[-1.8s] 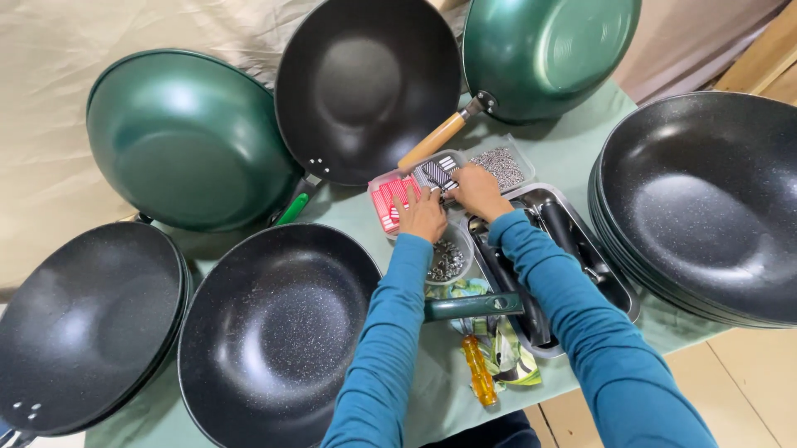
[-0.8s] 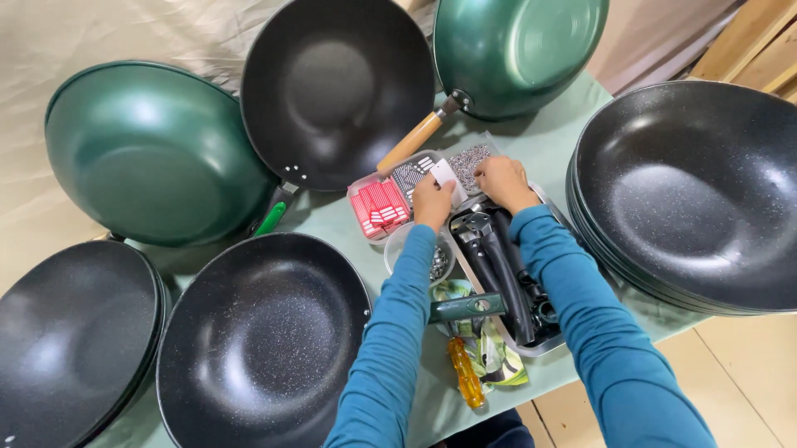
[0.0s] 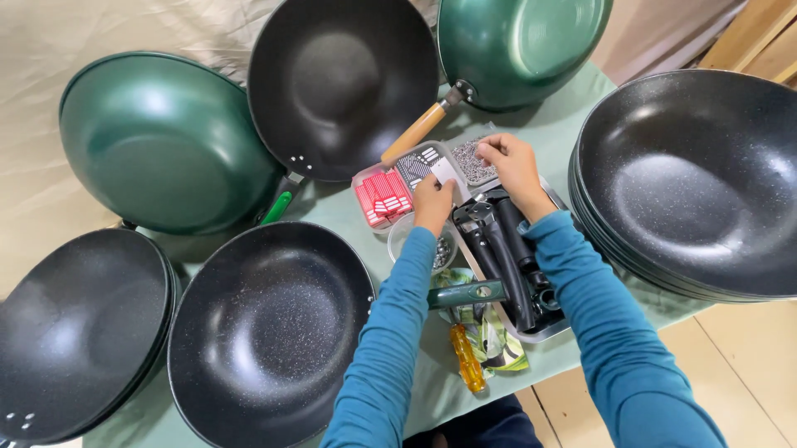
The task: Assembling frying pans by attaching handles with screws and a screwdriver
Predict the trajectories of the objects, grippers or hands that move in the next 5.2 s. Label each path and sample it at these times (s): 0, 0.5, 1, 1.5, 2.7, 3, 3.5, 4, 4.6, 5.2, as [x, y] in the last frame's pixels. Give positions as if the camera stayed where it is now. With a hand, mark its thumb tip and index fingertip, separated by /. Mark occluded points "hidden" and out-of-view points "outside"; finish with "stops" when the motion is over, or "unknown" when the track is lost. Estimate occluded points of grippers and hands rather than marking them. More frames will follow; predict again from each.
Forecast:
black striped hang tag with white back: [450, 178] [455, 228] [470, 272] [469, 311] [417, 421] [442, 436] outside outside outside outside
small metal ball chain: [479, 152] [484, 250] [510, 317] [508, 369] [471, 426] [474, 415] [467, 432] [463, 447] outside outside
speckled black wok with dark green handle: [273, 333] [273, 333] [273, 333] [295, 315] [295, 322] stops
left hand: [453, 180]/[445, 177] [457, 226]/[451, 223] [474, 272]/[467, 264] [471, 310]/[469, 301] [421, 424]/[415, 394] [441, 441]/[435, 405] [433, 444]/[454, 401] [454, 441]/[462, 432] outside outside/[461, 417]
right hand: [481, 146]/[479, 144] [493, 241]/[488, 238] [522, 305]/[515, 301] [515, 368]/[509, 362] [480, 433]/[477, 423] [481, 415]/[479, 407] [473, 434]/[471, 426] outside/[462, 447] outside outside

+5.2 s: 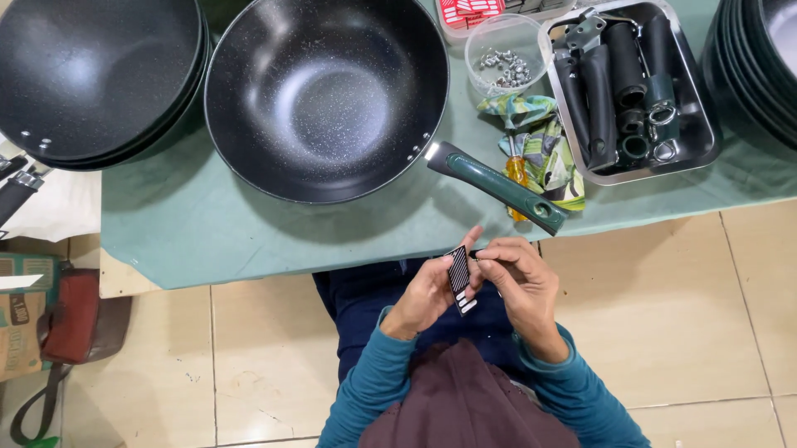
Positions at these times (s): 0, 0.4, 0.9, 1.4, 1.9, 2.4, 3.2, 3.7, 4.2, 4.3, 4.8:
black striped hang tag with white back: [461, 279] [468, 286] [466, 285] [462, 284] [490, 265] [522, 273] [520, 268] [526, 266] [525, 266] [518, 264] [535, 254]
small metal ball chain: [473, 255] [465, 259] [464, 258] [470, 262] [485, 257] [523, 256] hidden hidden hidden hidden hidden
left hand: [450, 258]/[475, 232] [453, 259]/[484, 237] [457, 262]/[473, 232] [469, 269]/[470, 251] [474, 257]/[477, 255] [524, 263]/[521, 258] [536, 212]/[535, 205] [538, 218]/[543, 205] [544, 226]/[554, 209] [544, 225]/[552, 208] [542, 216]/[556, 198]
right hand: [479, 262]/[479, 255] [478, 261]/[476, 252] [476, 263]/[476, 251] [473, 264]/[472, 258] [479, 271]/[484, 243] [539, 267]/[529, 254] [529, 233]/[524, 231] [528, 226]/[521, 223] [537, 234]/[525, 223] [535, 232]/[522, 220] [552, 218]/[534, 213]

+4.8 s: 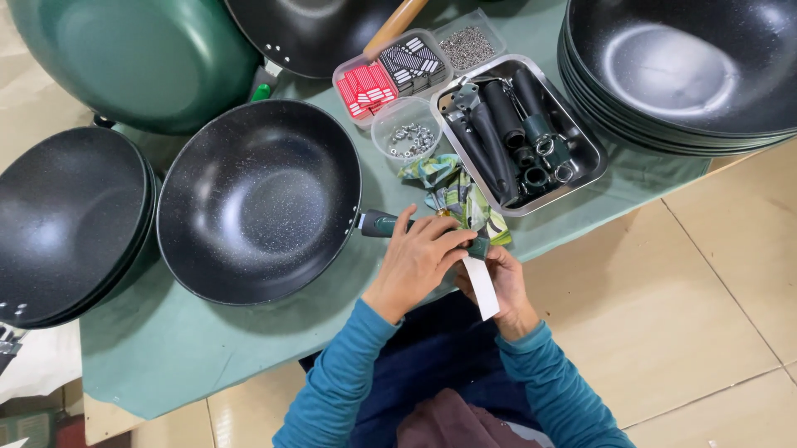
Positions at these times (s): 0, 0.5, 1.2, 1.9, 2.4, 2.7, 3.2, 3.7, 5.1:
black striped hang tag with white back: [481, 287] [487, 297] [432, 293] [426, 307] [437, 290] [444, 280] [453, 266] [451, 272] [454, 281]
small metal ball chain: hidden hidden [450, 281] [430, 278] [454, 276] [470, 264] [455, 249] [457, 247] hidden
left hand: [466, 254]/[473, 235] [451, 249]/[453, 235] [446, 280]/[446, 274] [403, 270]/[411, 268] [446, 279]/[450, 274] [461, 268]/[465, 261] [444, 249]/[445, 242] stops
right hand: [486, 251]/[468, 250] [472, 263]/[466, 262] [455, 289]/[445, 279] [452, 287]/[447, 280] [455, 280]/[454, 271] [474, 267]/[470, 265] [463, 250]/[463, 246] [466, 258]/[464, 257] [469, 279]/[461, 265]

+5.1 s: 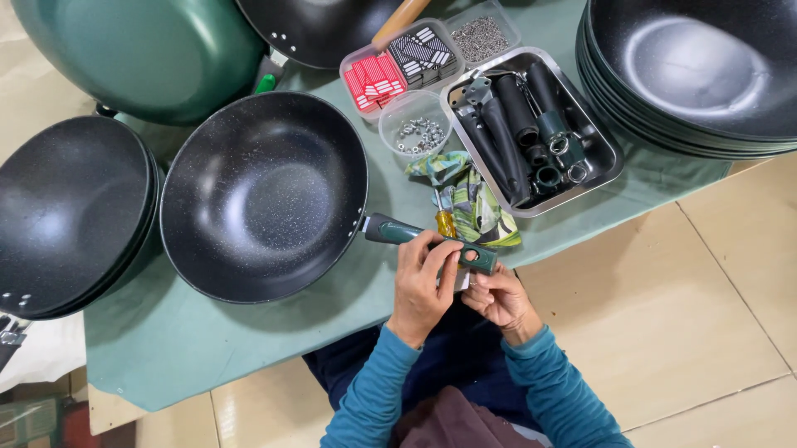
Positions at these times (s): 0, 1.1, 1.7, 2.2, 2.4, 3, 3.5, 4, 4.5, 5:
left hand: [458, 253]/[461, 242] [485, 257]/[481, 251] [480, 262]/[482, 251] [479, 252]/[480, 243] [476, 251]/[478, 244] [477, 253]/[478, 239] [468, 254]/[473, 240] [484, 273]/[479, 263] [487, 274]/[484, 270] [474, 259]/[481, 268]
right hand: [480, 279]/[471, 264] [495, 272]/[487, 261] [490, 272]/[495, 274] [482, 267]/[487, 268] [480, 265]/[486, 266] [481, 256]/[479, 255] [477, 250]/[483, 255] [482, 272]/[487, 266] [490, 277]/[487, 272] [481, 267]/[485, 261]

